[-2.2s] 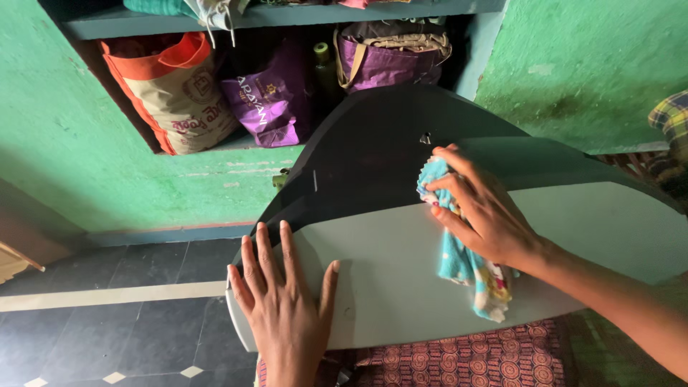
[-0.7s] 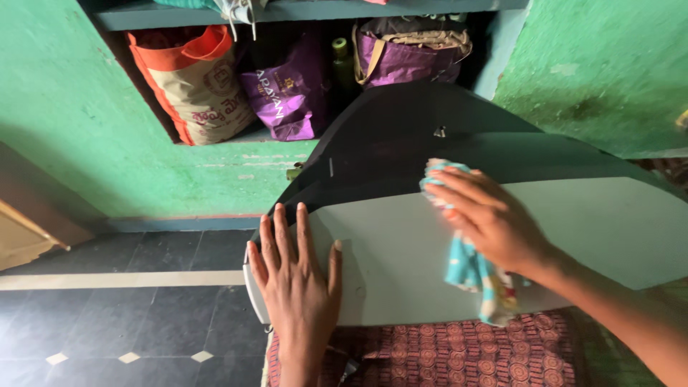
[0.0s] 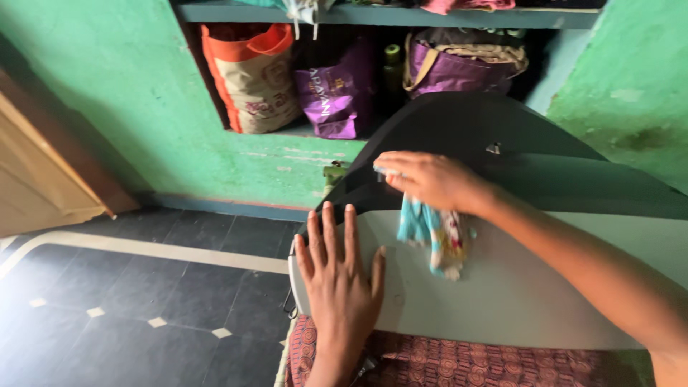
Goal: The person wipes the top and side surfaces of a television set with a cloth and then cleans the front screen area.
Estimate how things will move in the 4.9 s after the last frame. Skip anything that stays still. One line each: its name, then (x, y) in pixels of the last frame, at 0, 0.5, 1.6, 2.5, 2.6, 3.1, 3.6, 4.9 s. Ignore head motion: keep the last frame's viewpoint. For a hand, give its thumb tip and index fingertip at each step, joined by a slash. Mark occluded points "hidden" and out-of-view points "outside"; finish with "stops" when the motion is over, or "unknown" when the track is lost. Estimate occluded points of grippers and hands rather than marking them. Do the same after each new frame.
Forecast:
turquoise patterned cloth: (426, 220) (368, 232) (391, 198) (382, 214) (385, 212) (330, 225) (381, 209) (439, 264)
grey and black CRT television: (489, 226) (475, 233) (475, 224) (473, 222) (472, 222) (477, 224) (480, 224) (508, 222)
left hand: (378, 248)/(345, 206) (343, 266)/(295, 225) (354, 243)/(296, 220) (354, 243)/(284, 220) (354, 242)/(285, 219) (340, 260)/(293, 218) (341, 249)/(302, 216) (353, 237)/(328, 199)
right hand: (391, 181)/(380, 163) (315, 200)/(308, 190) (357, 171)/(363, 165) (340, 201)/(337, 196) (357, 205)/(348, 189) (308, 213)/(310, 206) (373, 201)/(352, 191) (399, 267)/(393, 218)

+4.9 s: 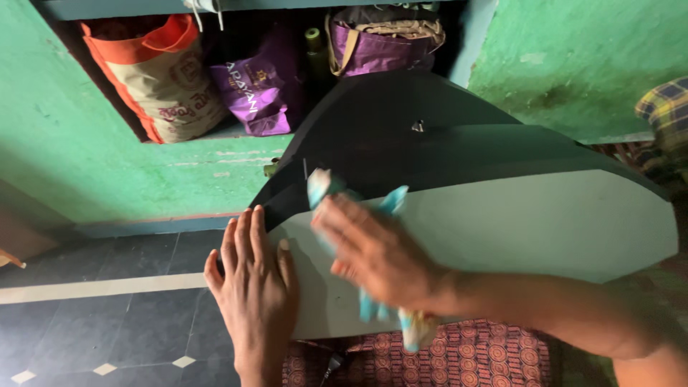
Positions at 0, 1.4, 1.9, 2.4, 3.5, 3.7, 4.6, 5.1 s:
turquoise patterned cloth: (371, 258) (452, 206) (343, 218) (471, 205) (468, 215) (481, 227) (530, 188) (457, 234)
grey and black CRT television: (430, 206) (416, 211) (423, 211) stops
left hand: (282, 245)/(251, 210) (307, 232)/(267, 199) (312, 235)/(271, 201) (320, 233)/(287, 195) (402, 218)/(377, 173) (401, 220)/(377, 174) stops
right hand: (333, 268)/(320, 220) (423, 170)/(419, 145) (300, 182)/(293, 163) (453, 161)/(442, 145) (440, 192)/(432, 162) (454, 203)/(451, 168) (521, 147)/(510, 135) (423, 225)/(419, 187)

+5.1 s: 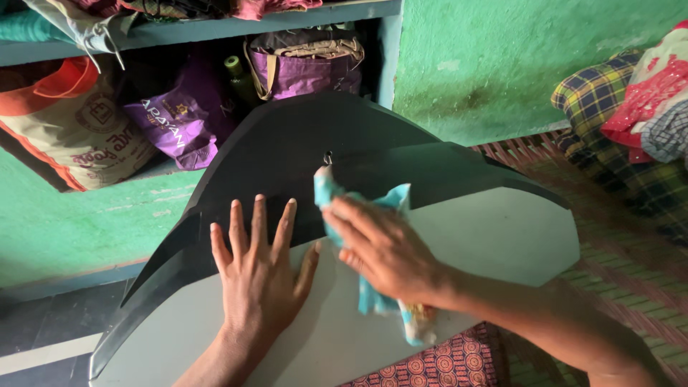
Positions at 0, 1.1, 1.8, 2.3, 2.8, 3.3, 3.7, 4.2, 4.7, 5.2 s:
turquoise patterned cloth: (376, 258) (380, 230) (442, 225) (456, 217) (509, 245) (473, 257) (534, 242) (513, 246) (516, 258) (517, 266)
grey and black CRT television: (344, 242) (349, 247) (340, 245) (347, 230) (366, 217) stops
left hand: (314, 251)/(286, 201) (316, 250)/(289, 203) (312, 254)/(285, 203) (389, 223)/(365, 173) (407, 221)/(385, 165) (405, 223)/(383, 167) (412, 224)/(386, 166) stops
right hand: (342, 254)/(331, 214) (349, 195)/(341, 173) (415, 196)/(404, 170) (441, 183)/(439, 158) (499, 225)/(504, 190) (455, 253)/(452, 215) (527, 229)/(541, 197) (506, 233)/(512, 198) (512, 231)/(515, 201) (514, 248)/(514, 216)

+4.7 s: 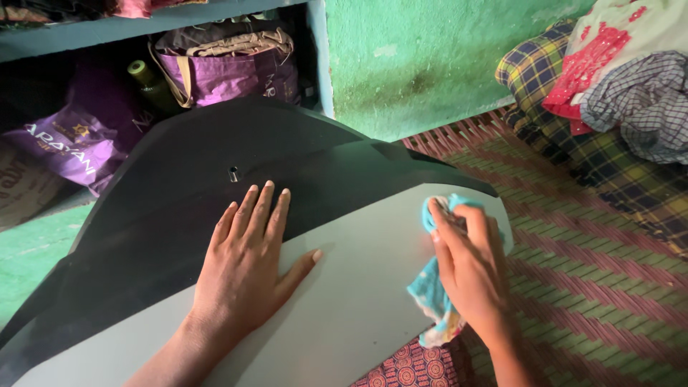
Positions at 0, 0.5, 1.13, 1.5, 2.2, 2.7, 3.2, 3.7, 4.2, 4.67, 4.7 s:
turquoise patterned cloth: (441, 269) (442, 277) (440, 282) (389, 249) (470, 247) (433, 229) (365, 220) (340, 185) (343, 192) (343, 175) (354, 175)
grey and black CRT television: (267, 256) (266, 251) (265, 250) (265, 249) (268, 255) (263, 266) (259, 268) (252, 267) (254, 278) (249, 280) (249, 281)
left hand: (316, 253)/(279, 189) (315, 251)/(278, 189) (315, 251)/(277, 190) (316, 254)/(279, 191) (319, 252)/(282, 189) (310, 247)/(283, 192) (307, 248)/(254, 198) (305, 250)/(249, 198) (272, 280)/(210, 220) stops
right hand: (435, 237)/(432, 203) (438, 256)/(434, 221) (427, 274)/(426, 233) (360, 227)/(346, 189) (468, 244)/(471, 209) (399, 176)/(405, 146) (316, 209)/(307, 177) (312, 158)/(303, 151) (308, 167)/(295, 151) (318, 156)/(307, 152) (329, 154)/(319, 149)

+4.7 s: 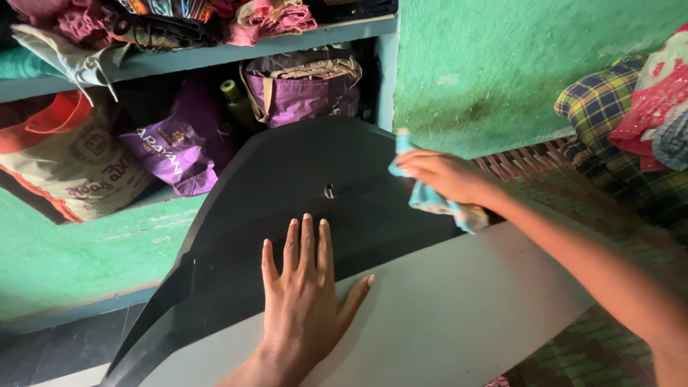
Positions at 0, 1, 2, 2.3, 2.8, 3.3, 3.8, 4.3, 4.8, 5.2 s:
turquoise patterned cloth: (433, 193) (401, 208) (386, 204) (382, 224) (382, 274) (519, 223) (386, 309) (406, 269) (369, 270) (497, 223)
grey and black CRT television: (347, 274) (341, 270) (337, 272) (338, 276) (334, 289) stops
left hand: (367, 277)/(320, 219) (335, 323)/(306, 266) (323, 297)/(289, 248) (319, 289)/(286, 241) (313, 289)/(281, 239) stops
right hand: (413, 172)/(401, 167) (372, 178)/(369, 167) (364, 175)/(363, 174) (356, 201)/(351, 181) (367, 289)/(355, 249) (519, 209)/(522, 187) (375, 308)/(368, 294) (390, 232)/(391, 203) (355, 313)/(335, 278) (489, 241)/(487, 215)

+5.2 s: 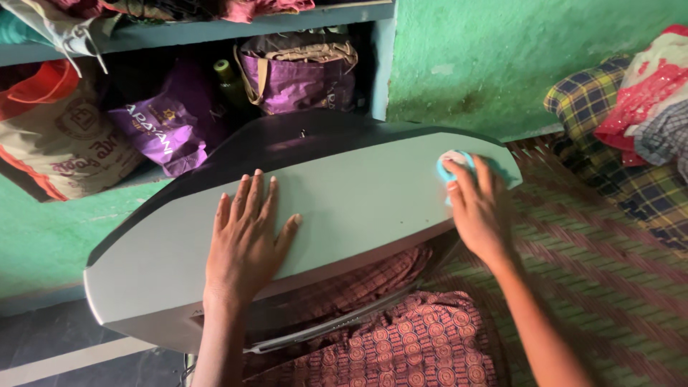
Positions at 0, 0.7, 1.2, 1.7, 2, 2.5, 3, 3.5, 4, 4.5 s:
turquoise patterned cloth: (459, 169) (447, 169) (353, 201) (350, 136) (459, 126) (338, 216) (481, 184) (418, 193) (349, 234) (345, 212)
left hand: (297, 219)/(268, 178) (293, 237)/(260, 199) (281, 244)/(254, 211) (283, 248)/(254, 214) (281, 248)/(253, 211) (281, 244)/(255, 210) (280, 242)/(254, 210) (279, 244)/(253, 213) (375, 265)/(316, 222) (368, 238)/(336, 201)
right hand: (452, 185)/(450, 162) (451, 190)/(444, 165) (356, 243)/(337, 202) (352, 149)/(342, 132) (458, 138)/(454, 120) (335, 249)/(323, 225) (477, 203)/(476, 184) (407, 214)/(401, 195) (383, 190)/(367, 182) (402, 184)/(399, 160)

